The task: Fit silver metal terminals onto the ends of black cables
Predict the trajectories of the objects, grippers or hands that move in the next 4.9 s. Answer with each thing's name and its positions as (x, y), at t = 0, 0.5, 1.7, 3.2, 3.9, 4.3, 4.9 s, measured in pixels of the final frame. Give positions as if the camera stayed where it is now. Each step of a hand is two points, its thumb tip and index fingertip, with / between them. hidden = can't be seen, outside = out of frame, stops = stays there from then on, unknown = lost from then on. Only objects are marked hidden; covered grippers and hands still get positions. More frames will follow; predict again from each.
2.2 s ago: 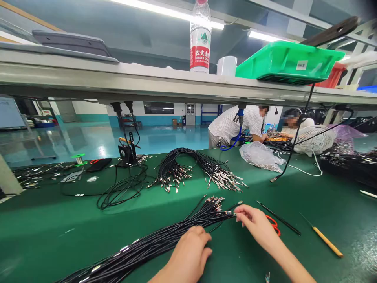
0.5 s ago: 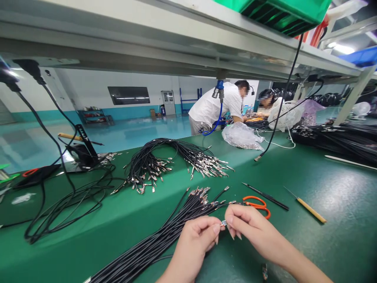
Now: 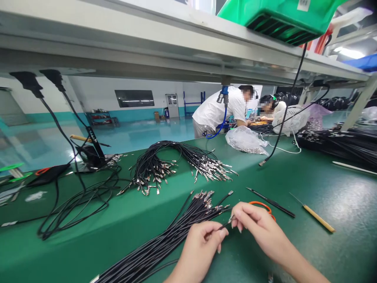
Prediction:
black cable with silver terminal: (224, 226) (209, 217) (213, 220) stops
black cable with silver terminal: hidden (232, 210) (225, 223) (224, 229) (225, 225) stops
left hand: (228, 230)/(229, 243) (212, 219)/(219, 224) (222, 226)/(225, 232) (229, 229)/(227, 238) (227, 226)/(226, 236) (227, 229)/(227, 228) (226, 228)/(227, 232)
right hand: (237, 208)/(236, 222) (241, 210)/(237, 208) (232, 215)/(239, 225) (227, 218)/(234, 232) (230, 213)/(238, 229) (229, 213)/(235, 228) (229, 213)/(234, 229)

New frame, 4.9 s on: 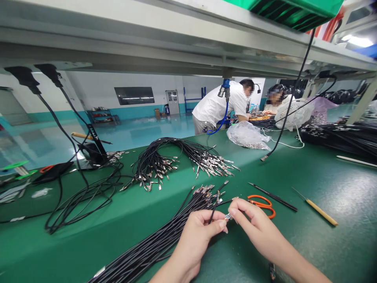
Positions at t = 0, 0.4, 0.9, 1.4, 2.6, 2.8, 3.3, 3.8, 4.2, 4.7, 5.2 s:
black cable with silver terminal: (212, 215) (211, 216) (215, 217) (213, 216) (212, 215) (214, 217) (240, 261) (210, 211) (219, 217) (215, 217) (215, 215)
black cable with silver terminal: (225, 219) (226, 220) (227, 222) (226, 221) (224, 223) (225, 223) (161, 270) (211, 269) hidden hidden hidden
black cable with silver terminal: hidden hidden hidden hidden hidden (226, 202) (226, 202) (228, 204) (234, 218) stops
left hand: (228, 222)/(229, 225) (229, 222)/(229, 223) (231, 226)/(232, 233) (230, 224)/(231, 229) (227, 222)/(228, 231) (228, 223)/(230, 233) outside (217, 215)/(224, 212) (234, 228)/(233, 231) (230, 221)/(229, 232) (233, 222)/(229, 232)
right hand: (231, 208)/(236, 222) (231, 210)/(236, 224) (230, 210)/(236, 224) (230, 211)/(235, 225) (230, 213)/(236, 228) (231, 211)/(236, 226) (247, 213)/(250, 222) (240, 203)/(238, 204) (238, 206)/(237, 215) (237, 204)/(242, 216) (237, 205)/(248, 223)

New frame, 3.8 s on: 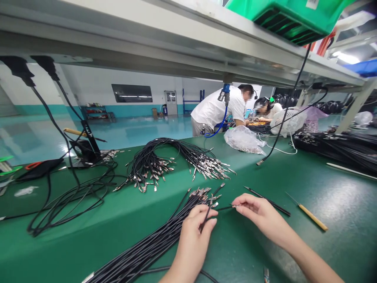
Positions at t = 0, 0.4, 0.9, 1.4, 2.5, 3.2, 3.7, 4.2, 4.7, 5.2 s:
black cable with silver terminal: (207, 215) (216, 221) (212, 220) (212, 219) (211, 220) (214, 219) (213, 219) (212, 221) (213, 222) (211, 219)
black cable with silver terminal: (225, 208) (230, 222) (228, 221) (230, 223) (229, 227) stops
left hand: (214, 218)/(220, 215) (231, 232)/(230, 235) (227, 225)/(225, 236) (230, 226)/(225, 236) (235, 230)/(230, 233) (230, 232)/(228, 235) (229, 231)/(228, 234) (236, 236)/(230, 228) (234, 234)/(229, 234) (230, 230)/(226, 231)
right hand: (237, 207)/(234, 208) (235, 210)/(234, 219) (234, 208)/(239, 220) (235, 208)/(245, 227) (230, 218)/(240, 236) (231, 216)/(243, 233) (230, 216)/(244, 234) (229, 213)/(241, 231) (230, 214)/(244, 234) (230, 215)/(242, 234)

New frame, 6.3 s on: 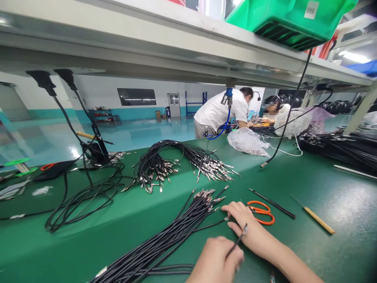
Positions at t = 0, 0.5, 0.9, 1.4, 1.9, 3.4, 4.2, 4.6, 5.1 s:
black cable with silver terminal: (234, 246) (217, 222) (214, 218) (217, 223) (202, 200) (212, 219) stops
black cable with silver terminal: (216, 224) (226, 226) (230, 225) (231, 229) (207, 201) (216, 216) stops
black cable with silver terminal: hidden hidden hidden hidden (217, 216) (227, 224) (226, 227) stops
left hand: (236, 251)/(242, 267) (223, 228)/(227, 230) (228, 230)/(226, 237) (234, 235)/(233, 242) (211, 202)/(213, 215) (229, 227)/(227, 227) stops
right hand: (233, 222)/(222, 214) (234, 215)/(236, 224) (233, 212)/(243, 226) (232, 212)/(243, 227) (230, 220)/(223, 216) (229, 214)/(236, 228) (228, 216)/(236, 231) stops

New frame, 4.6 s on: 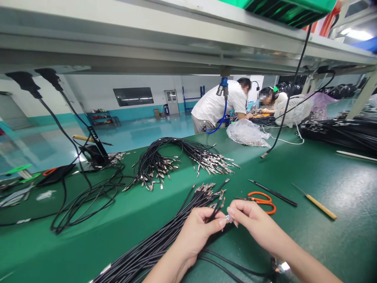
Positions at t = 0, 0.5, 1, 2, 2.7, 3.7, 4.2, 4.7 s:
black cable with silver terminal: (213, 214) (213, 214) (193, 193) (211, 213) (211, 213) (216, 214) stops
black cable with silver terminal: (218, 211) (218, 211) (198, 199) (217, 209) (216, 208) (222, 212) stops
black cable with silver terminal: (225, 220) (225, 221) (233, 264) (230, 250) stops
left hand: (229, 223)/(228, 223) (230, 222)/(229, 221) (203, 194)/(205, 198) (215, 222)/(218, 224) (227, 222)/(223, 228) (230, 223)/(228, 230) (232, 226)/(230, 227) (233, 226)/(230, 227)
right hand: (228, 208)/(237, 224) (228, 210)/(237, 223) (257, 261)/(270, 277) (232, 212)/(230, 218) (231, 214)/(238, 224) stops

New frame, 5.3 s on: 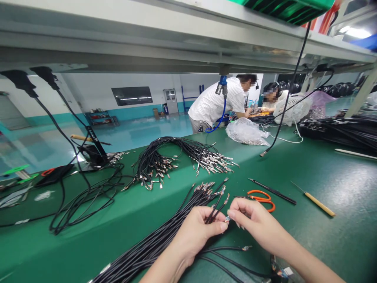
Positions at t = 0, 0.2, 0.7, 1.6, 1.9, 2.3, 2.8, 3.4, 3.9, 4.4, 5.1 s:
black cable with silver terminal: (213, 212) (212, 212) (213, 213) (213, 213) (213, 213) (213, 204) (210, 199) (210, 213) stops
black cable with silver terminal: (220, 210) (220, 210) (220, 211) (220, 211) (220, 211) (217, 199) (214, 196) (216, 207) stops
black cable with silver terminal: (226, 222) (226, 222) (225, 222) (226, 222) (227, 222) (223, 230) (230, 264) (228, 256) stops
left hand: (232, 228)/(228, 223) (230, 227)/(228, 226) (231, 227)/(229, 227) (231, 229)/(228, 225) (232, 228)/(229, 225) (223, 210)/(223, 220) (200, 218)/(208, 209) (227, 232)/(223, 228) (229, 230)/(226, 227) (231, 228)/(227, 227) (228, 225)/(226, 226)
right hand: (228, 212)/(238, 223) (228, 211)/(238, 225) (229, 211)/(236, 222) (230, 213)/(242, 225) (231, 213)/(242, 224) (236, 218)/(245, 229) (255, 268)/(264, 282) (229, 216)/(235, 226) (230, 219)/(235, 228) stops

